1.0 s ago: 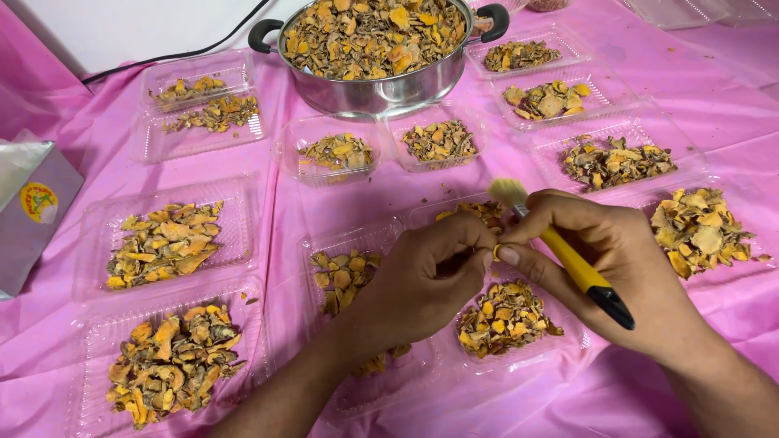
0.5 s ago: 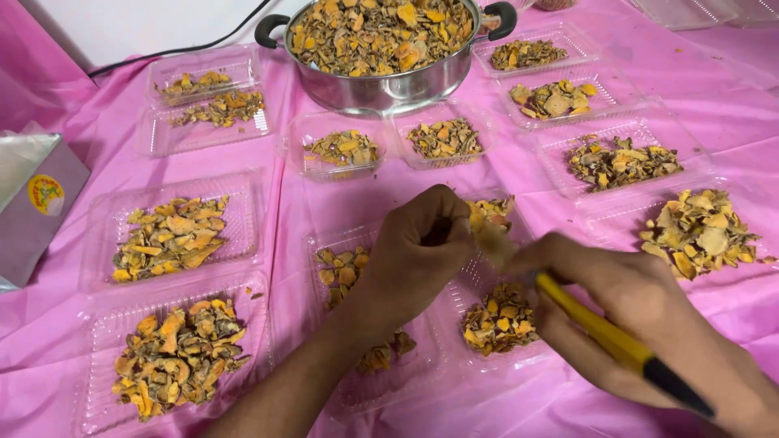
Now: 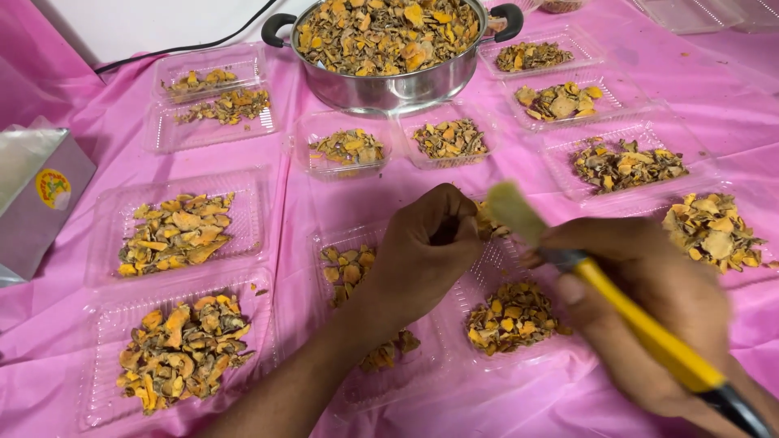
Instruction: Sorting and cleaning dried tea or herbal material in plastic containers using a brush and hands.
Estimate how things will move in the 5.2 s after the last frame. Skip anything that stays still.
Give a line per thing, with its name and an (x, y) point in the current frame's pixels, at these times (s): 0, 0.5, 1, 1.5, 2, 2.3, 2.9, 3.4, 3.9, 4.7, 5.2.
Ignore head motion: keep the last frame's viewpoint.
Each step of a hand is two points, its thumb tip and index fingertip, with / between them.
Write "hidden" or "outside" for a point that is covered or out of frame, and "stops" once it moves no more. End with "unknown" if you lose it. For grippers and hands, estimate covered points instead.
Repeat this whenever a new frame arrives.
yellow-handled brush: (631, 310) (554, 266) (588, 267) (603, 316) (637, 298) (632, 256) (589, 232) (570, 254) (569, 266) (588, 263) (640, 315)
small dried orange herb slice: (490, 232) (499, 246) (508, 235) (474, 218) (481, 219) (461, 216) hidden hidden hidden hidden hidden
small dried orange herb slice: hidden hidden hidden hidden hidden hidden hidden hidden hidden (518, 268) (493, 237)
left hand: (471, 233)/(456, 241) (484, 247)/(458, 257) (498, 249)/(489, 261) (468, 230)/(471, 238) (470, 237)/(461, 240) (455, 218)/(449, 237) (462, 243)/(465, 244) (480, 256)/(482, 259) (489, 262)/(491, 263) (508, 272)/(501, 286) (478, 252)/(457, 256)
right hand: (572, 283)/(563, 242) (511, 262)/(503, 239) (517, 250)/(510, 240) (529, 282)/(515, 255) (558, 265)/(547, 256) (559, 235)/(569, 220) (564, 258)/(542, 254) (541, 299)/(523, 288) (537, 314)/(521, 284) (551, 277)/(534, 238) (625, 290)/(611, 258)

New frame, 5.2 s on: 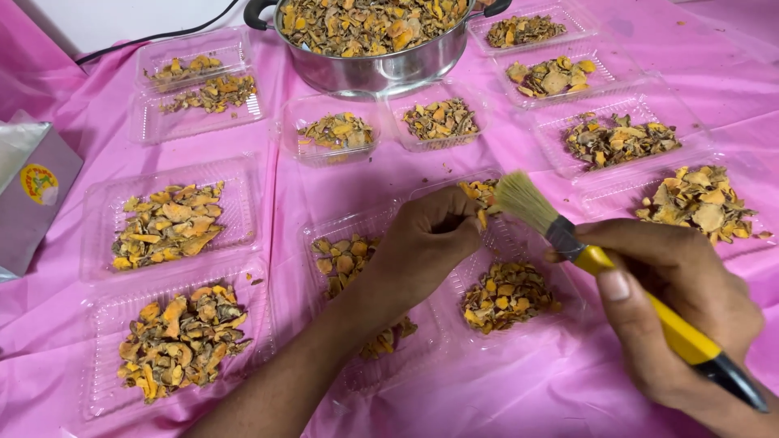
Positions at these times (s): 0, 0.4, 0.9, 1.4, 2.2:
yellow-handled brush: (627, 292) (600, 299) (560, 256) (574, 260) (588, 307)
small dried orange herb slice: (482, 219) (492, 230) (505, 245) (515, 243) (482, 210)
left hand: (467, 235)/(446, 240) (471, 238)/(449, 240) (500, 249)/(492, 267) (512, 250)/(505, 264) (470, 226)/(459, 232)
right hand: (612, 268)/(599, 237) (569, 283)/(541, 255) (510, 273)/(512, 247) (521, 258)/(526, 258) (546, 305)/(517, 276)

